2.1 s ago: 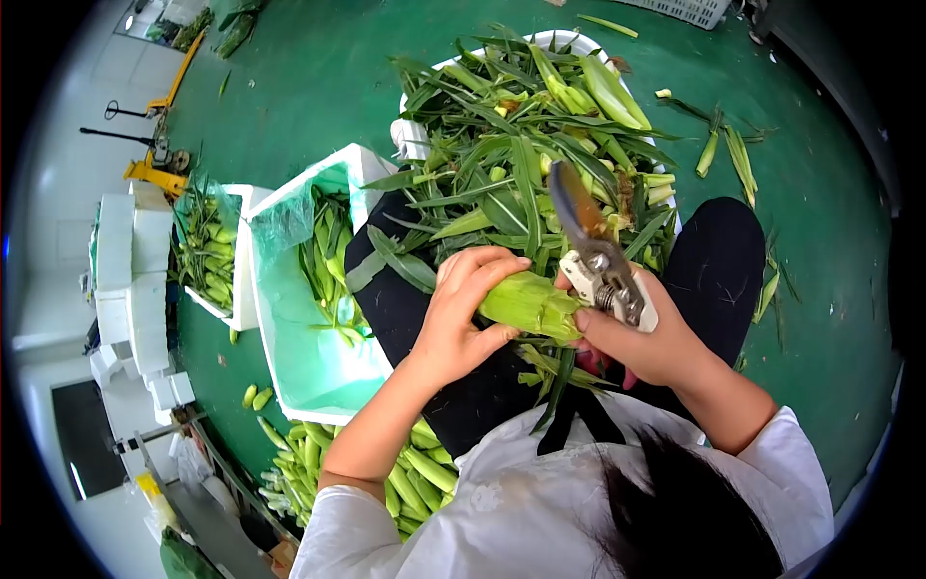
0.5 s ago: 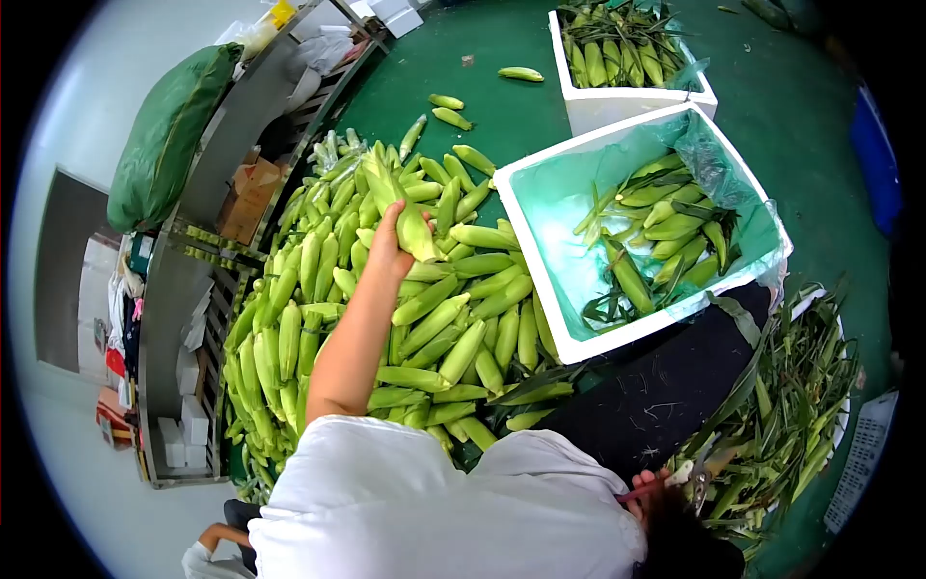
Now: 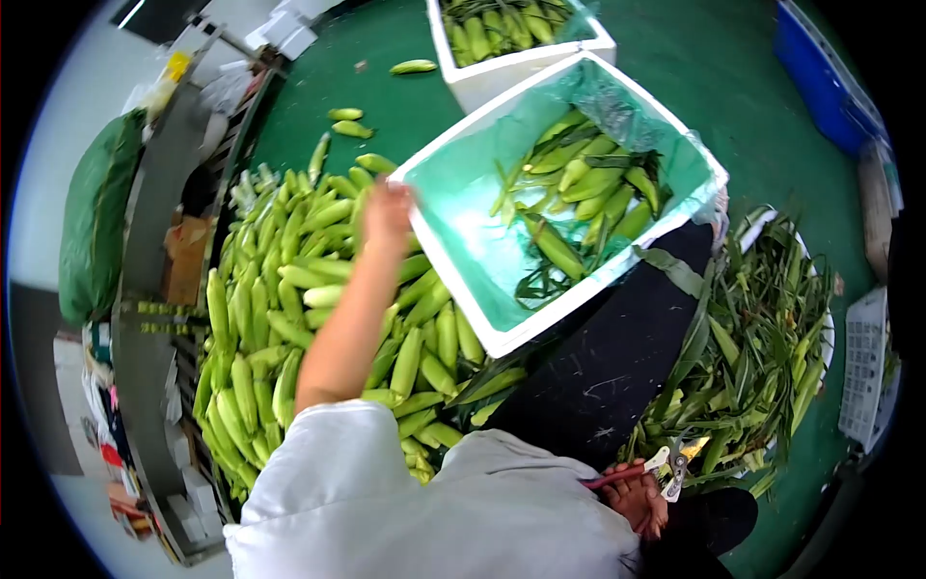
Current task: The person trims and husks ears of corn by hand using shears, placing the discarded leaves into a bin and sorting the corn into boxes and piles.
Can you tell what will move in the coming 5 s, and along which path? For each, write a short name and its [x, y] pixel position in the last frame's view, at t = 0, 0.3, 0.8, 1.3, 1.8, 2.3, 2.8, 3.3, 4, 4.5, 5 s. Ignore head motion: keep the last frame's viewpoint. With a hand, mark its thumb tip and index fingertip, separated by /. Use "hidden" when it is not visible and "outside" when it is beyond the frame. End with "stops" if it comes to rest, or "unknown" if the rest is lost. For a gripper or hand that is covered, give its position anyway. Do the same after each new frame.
pruning shears with pink handles: [666, 466] [704, 490] [745, 438] [741, 481] [774, 473] [757, 499] [733, 498] [711, 533] [793, 509] [802, 456] [737, 488]
ear of corn: [557, 249] [556, 245] [721, 294] [739, 437] [803, 461] [736, 416] [730, 450] [714, 477] [796, 472] hidden hidden
left hand: [386, 185]/[398, 189] [564, 232]/[562, 245] [677, 347]/[691, 274] [721, 456]/[727, 408] [790, 438]/[823, 438] [775, 368]/[769, 383] [715, 476]/[734, 440] [691, 485]/[717, 467] [747, 507]/[782, 467] [555, 189]/[554, 183] [635, 194]/[616, 192]
right hand: [650, 490]/[636, 459] [683, 514]/[674, 486] [718, 457]/[750, 411] [728, 488]/[737, 481] [750, 484]/[774, 457] [740, 499]/[773, 489] [710, 518]/[748, 475] [685, 560]/[705, 511] [808, 489]/[813, 471] [810, 455]/[800, 436] [744, 493]/[732, 475]

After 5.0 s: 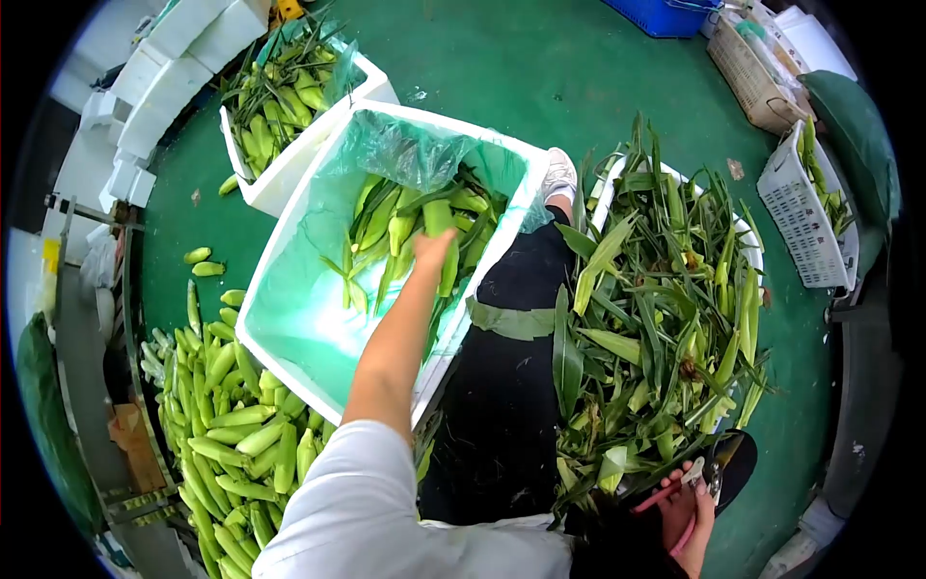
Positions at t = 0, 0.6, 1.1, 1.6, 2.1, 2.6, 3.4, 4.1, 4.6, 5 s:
pruning shears with pink handles: [697, 478] [672, 504] [691, 487] [674, 523] [707, 524] [721, 502] [698, 508] [701, 506] [723, 522] [727, 526]
ear of corn: [441, 239] [604, 431] [629, 469] [709, 413] [629, 399] [657, 434] [677, 488] [658, 528] [682, 510] [631, 509]
left hand: [458, 227]/[442, 232] [604, 480]/[591, 411] [600, 511]/[619, 467] [735, 414]/[715, 373] [637, 348]/[662, 362] [666, 468]/[658, 395] [685, 504]/[682, 460] [672, 531]/[649, 523] [657, 523]/[695, 483] [606, 541]/[638, 471]
right hand: [707, 483]/[688, 464] [635, 540]/[684, 461] [672, 513]/[697, 464] [665, 552]/[650, 511] [702, 557]/[674, 535] [687, 546]/[709, 473] [679, 555]/[681, 506] [676, 536]/[682, 512] [702, 544]/[707, 516] [702, 544]/[692, 507]

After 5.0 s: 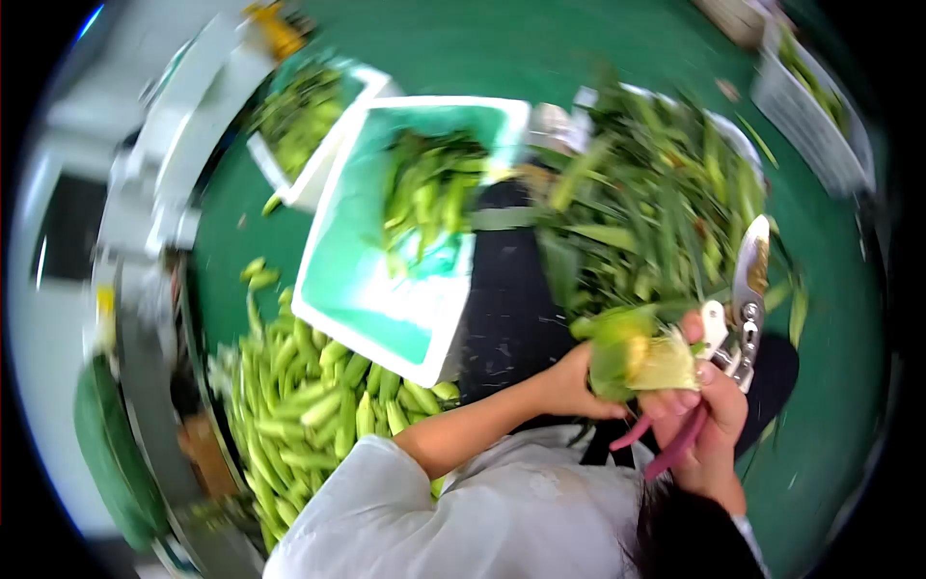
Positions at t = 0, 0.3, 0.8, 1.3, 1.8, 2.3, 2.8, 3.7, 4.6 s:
pruning shears with pink handles: [728, 347] [595, 337] [617, 372] [671, 386] [682, 372] [766, 333] [744, 346] [707, 342] [698, 339]
ear of corn: [622, 355] [312, 368] hidden hidden hidden hidden hidden hidden hidden
ear of corn: hidden hidden hidden [463, 217] [418, 116] [707, 274] [660, 333] [681, 270] [570, 331]
left hand: [618, 415]/[636, 332] [317, 377]/[322, 369] [345, 243]/[345, 233] [469, 221]/[472, 233] [421, 207]/[397, 147] [684, 333]/[680, 271] [653, 375]/[646, 301] [650, 245]/[664, 232] [576, 343]/[581, 298]
right hand: [699, 367]/[678, 331] [584, 345]/[566, 316] [619, 394]/[599, 372] [667, 387]/[647, 376] [665, 389]/[661, 349] [736, 366]/[773, 305] [731, 382]/[739, 323] [678, 355]/[708, 313] [678, 356]/[670, 336]

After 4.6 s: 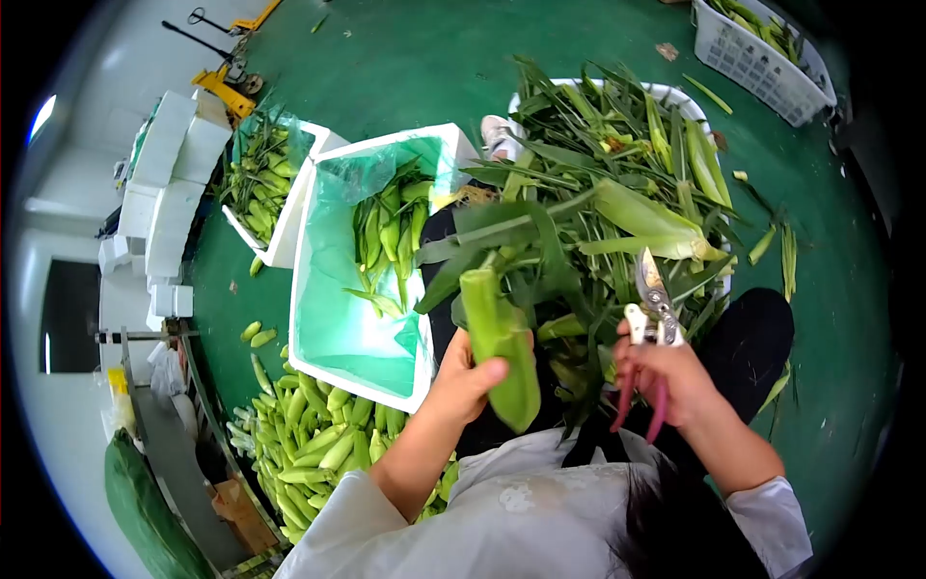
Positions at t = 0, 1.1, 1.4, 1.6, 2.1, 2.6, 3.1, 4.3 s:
pruning shears with pink handles: [653, 327] [710, 330] [815, 365] [880, 380] [758, 337] [554, 443] [568, 361] [583, 329]
ear of corn: [501, 350] [638, 341] [732, 357] [815, 348] [714, 322] [556, 357] hidden hidden
left hand: [498, 363]/[514, 315] [642, 383]/[625, 307] [620, 236]/[615, 284] [653, 260]/[612, 246] [707, 316]/[680, 330] [515, 352]/[580, 362] [267, 486]/[270, 487] [495, 379]/[498, 316]
right hand: [631, 349]/[623, 330] [681, 366]/[672, 341] [799, 380]/[790, 348] [869, 399]/[870, 364] [725, 342]/[733, 316] [546, 462]/[515, 414] [552, 394]/[552, 364] [571, 374]/[574, 291]

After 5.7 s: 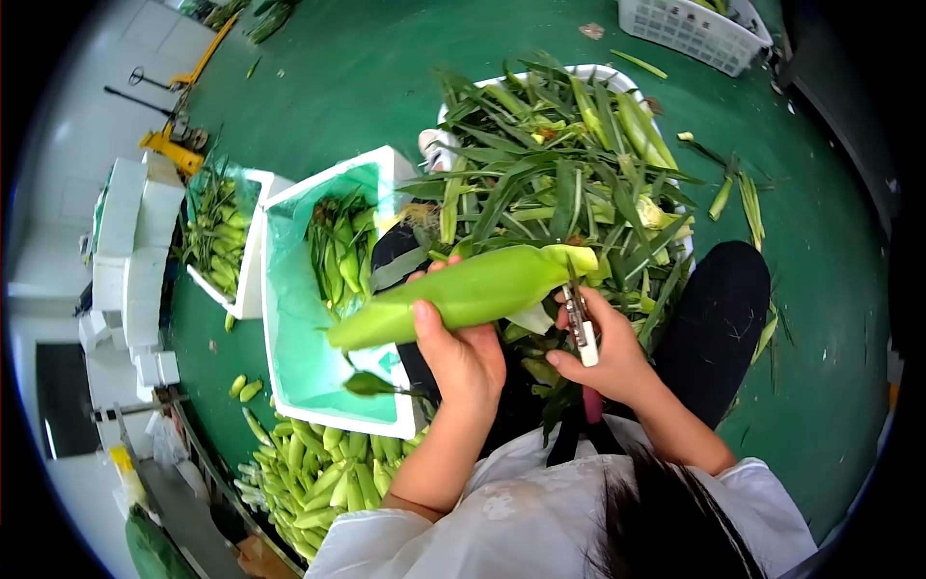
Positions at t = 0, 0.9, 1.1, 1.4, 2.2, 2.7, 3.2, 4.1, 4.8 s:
pruning shears with pink handles: [579, 321] [576, 329] [581, 340] [539, 155] [595, 153] [574, 318] [649, 336] [664, 318] [616, 338]
ear of corn: [456, 295] [319, 508] hidden hidden hidden hidden hidden hidden hidden
ear of corn: hidden hidden hidden hidden [336, 302] [433, 310] [560, 356] [562, 347] [506, 301]
left hand: [410, 305]/[425, 271] [294, 499]/[311, 487] [296, 563]/[296, 545] [293, 356]/[298, 348] [349, 308]/[345, 304] [441, 362]/[432, 290] [553, 353]/[585, 348] [543, 305]/[610, 339] [443, 278]/[493, 256]
right hand: [551, 363]/[562, 303] [568, 378]/[553, 332] [601, 332]/[589, 305] [538, 154]/[536, 131] [582, 184]/[575, 142] [563, 384]/[549, 290] [652, 389]/[605, 324] [656, 348]/[636, 330] [597, 363]/[594, 348]

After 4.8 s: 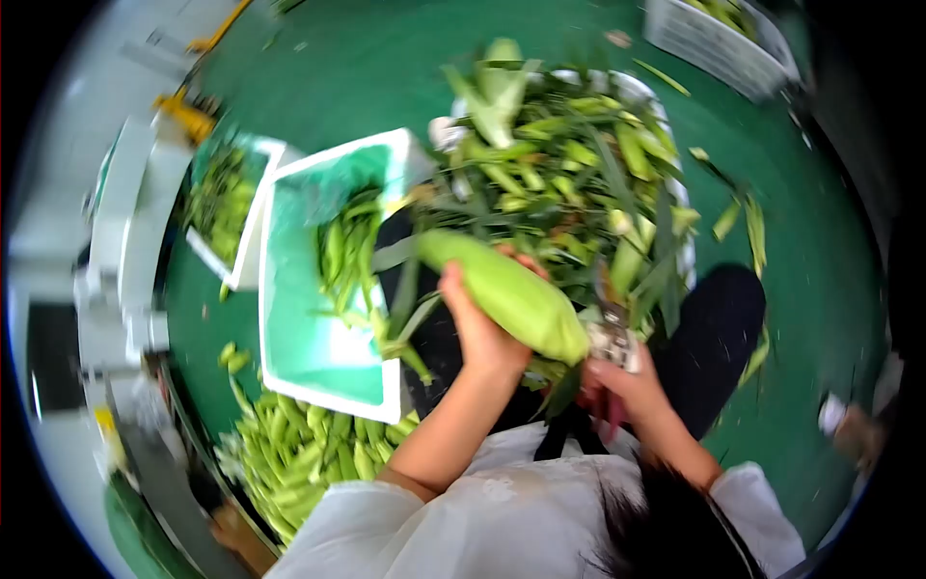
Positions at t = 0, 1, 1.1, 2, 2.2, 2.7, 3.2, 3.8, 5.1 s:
pruning shears with pink handles: [611, 345] [621, 180] [631, 208] [544, 360] [530, 347] [641, 294] [659, 317] [585, 285] [650, 272]
ear of corn: [506, 295] [268, 535] hidden hidden hidden hidden hidden hidden hidden
ear of corn: hidden hidden hidden [308, 337] [411, 331] [524, 319] [522, 285] [475, 234] hidden
left hand: [447, 267]/[498, 250] [277, 523]/[262, 531] [246, 466]/[231, 467] [263, 350]/[320, 313] [387, 290]/[426, 271] [551, 303]/[555, 281] [529, 231]/[557, 256] [430, 231]/[439, 215] [260, 514]/[255, 498]
right hand: [590, 367]/[587, 352] [604, 196]/[617, 151] [607, 232]/[622, 194] [538, 412]/[520, 350] [515, 405]/[516, 304] [636, 343]/[625, 316] [648, 367]/[629, 331] [559, 299]/[570, 284] [623, 283]/[639, 258]

